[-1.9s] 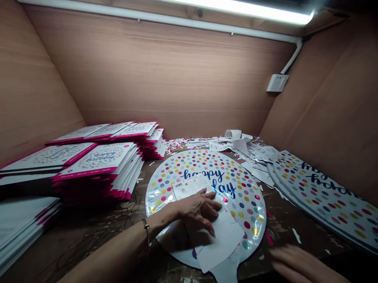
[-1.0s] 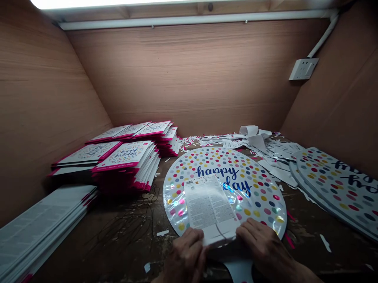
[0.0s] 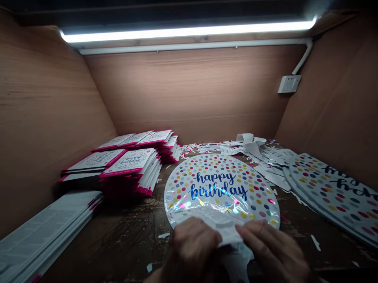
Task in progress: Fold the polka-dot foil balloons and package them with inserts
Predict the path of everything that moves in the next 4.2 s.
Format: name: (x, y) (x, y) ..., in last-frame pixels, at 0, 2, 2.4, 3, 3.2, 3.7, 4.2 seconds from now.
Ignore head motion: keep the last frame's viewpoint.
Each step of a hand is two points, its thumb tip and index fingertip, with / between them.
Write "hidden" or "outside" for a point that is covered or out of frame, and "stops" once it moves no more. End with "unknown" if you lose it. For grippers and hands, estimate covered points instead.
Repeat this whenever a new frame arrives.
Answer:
pink-edged white packaging sleeve: (211, 226) (143, 175) (136, 166) (130, 156) stops
polka-dot birthday foil balloon: (220, 197) (220, 197) (220, 197) (220, 195) (219, 190) (218, 186) (215, 183)
left hand: (222, 241)/(221, 250) (137, 192)/(150, 178) unknown
right hand: (254, 253)/(237, 230) (178, 177)/(177, 184) (236, 235)/(227, 214) (230, 224)/(234, 230) (225, 204)/(232, 211) (253, 224)/(237, 202) (256, 191)/(257, 198)

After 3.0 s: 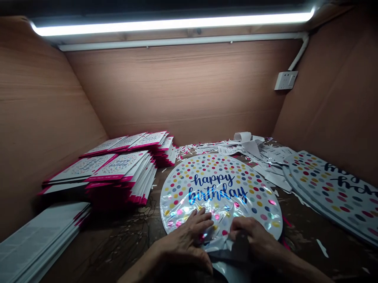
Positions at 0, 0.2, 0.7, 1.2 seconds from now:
polka-dot birthday foil balloon: (220, 203) (219, 198) (217, 193) (214, 189)
left hand: (212, 265)/(215, 225) (211, 234)/(210, 236) (177, 221)/(189, 216) (167, 204)/(173, 210)
right hand: (231, 234)/(236, 241) (226, 212)/(233, 219) (256, 233)/(238, 209) (257, 195)/(258, 202)

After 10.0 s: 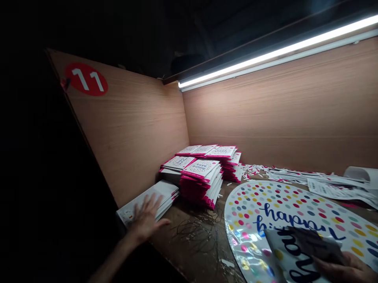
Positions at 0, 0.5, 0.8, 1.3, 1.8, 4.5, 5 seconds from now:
pink-edged white packaging sleeve: (148, 202) (195, 223) (242, 244) (285, 256) (274, 255) (287, 257) (285, 252)

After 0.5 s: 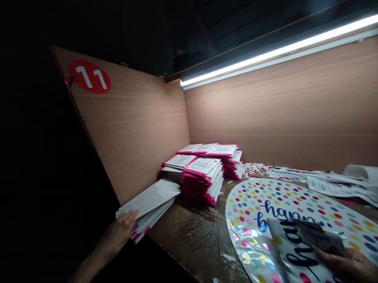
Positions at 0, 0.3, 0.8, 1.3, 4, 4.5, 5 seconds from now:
pink-edged white packaging sleeve: (196, 218) (243, 238) (283, 248) (273, 249) (285, 250) stops

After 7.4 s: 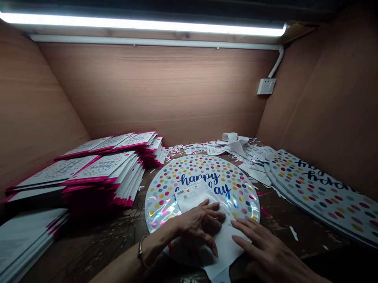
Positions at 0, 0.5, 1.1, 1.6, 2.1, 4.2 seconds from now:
pink-edged white packaging sleeve: (207, 220) (206, 221) (203, 216) (197, 228) (183, 257) (167, 207)
right hand: (254, 264)/(238, 246) (241, 254)/(227, 250) (222, 222)/(221, 224) unknown

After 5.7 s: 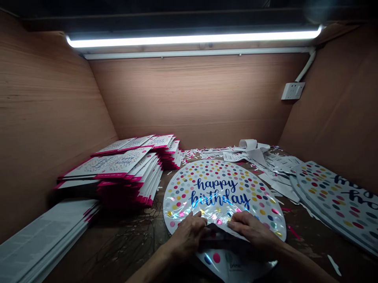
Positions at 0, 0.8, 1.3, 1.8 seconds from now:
polka-dot birthday foil balloon: (221, 203) (220, 202) (216, 200) (213, 196)
right hand: (229, 222)/(238, 231) (237, 230)/(241, 235) (219, 174)/(222, 180) (208, 164)/(210, 162)

